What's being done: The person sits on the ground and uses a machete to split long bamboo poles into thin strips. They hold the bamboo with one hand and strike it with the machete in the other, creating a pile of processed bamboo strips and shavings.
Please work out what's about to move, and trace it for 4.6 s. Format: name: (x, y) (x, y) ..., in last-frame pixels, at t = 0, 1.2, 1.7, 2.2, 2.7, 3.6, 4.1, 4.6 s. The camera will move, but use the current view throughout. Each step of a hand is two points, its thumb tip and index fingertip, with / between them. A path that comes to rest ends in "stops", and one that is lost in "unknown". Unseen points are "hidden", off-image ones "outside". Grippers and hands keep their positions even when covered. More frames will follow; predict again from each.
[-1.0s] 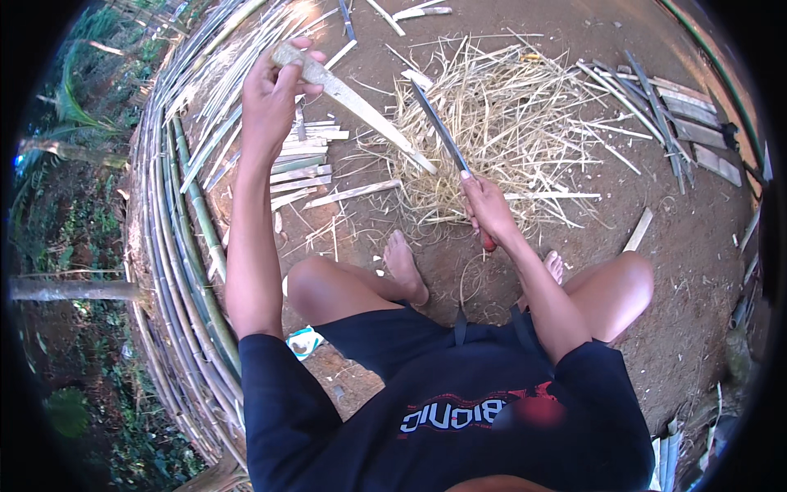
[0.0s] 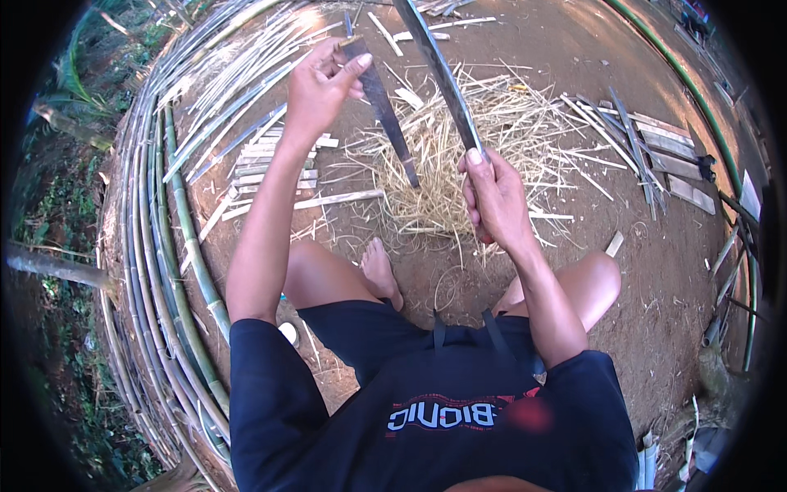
machete with red handle: (449, 89) (437, 97) (442, 98) (439, 95) (431, 87) (433, 103) (459, 129) (436, 111)
bamboo slat with one dark side: (382, 108) (412, 132) (419, 136) (422, 144) (427, 149) (424, 173) (425, 152) (425, 152)
left hand: (369, 58)/(360, 47) (406, 93)/(402, 75) (416, 101)/(410, 80) (419, 109)/(415, 88) (423, 120)/(423, 102) (428, 147)/(425, 120) unknown
right hand: (471, 157)/(463, 178) (458, 154)/(446, 177) (468, 163)/(460, 181) (467, 165)/(458, 183) (470, 175)/(465, 188) (480, 200)/(474, 215) (481, 188)/(475, 207) (483, 189)/(478, 212)

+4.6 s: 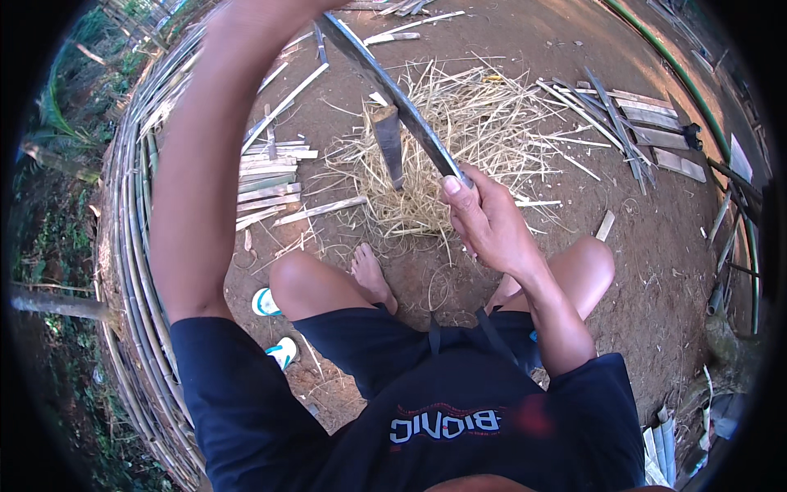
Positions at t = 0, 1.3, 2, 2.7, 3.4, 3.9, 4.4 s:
machete with red handle: (403, 108) (355, 138) (376, 164) (425, 205) (318, 162) (328, 162) (248, 36)
bamboo slat with one dark side: (389, 145) (351, 115) (352, 123) (337, 126) (332, 128) (324, 146) (316, 167)
left hand: outside (300, 112)/(289, 102) (274, 126)/(267, 118) (235, 112)/(232, 105) (250, 140)/(252, 131) (270, 155)/(271, 145) (248, 171)/(249, 161)
right hand: (457, 181)/(456, 205) (385, 175)/(398, 182) (391, 200)/(400, 209) (430, 218)/(438, 228) (361, 209)/(372, 212) (367, 215)/(377, 216) (281, 91)/(303, 92)

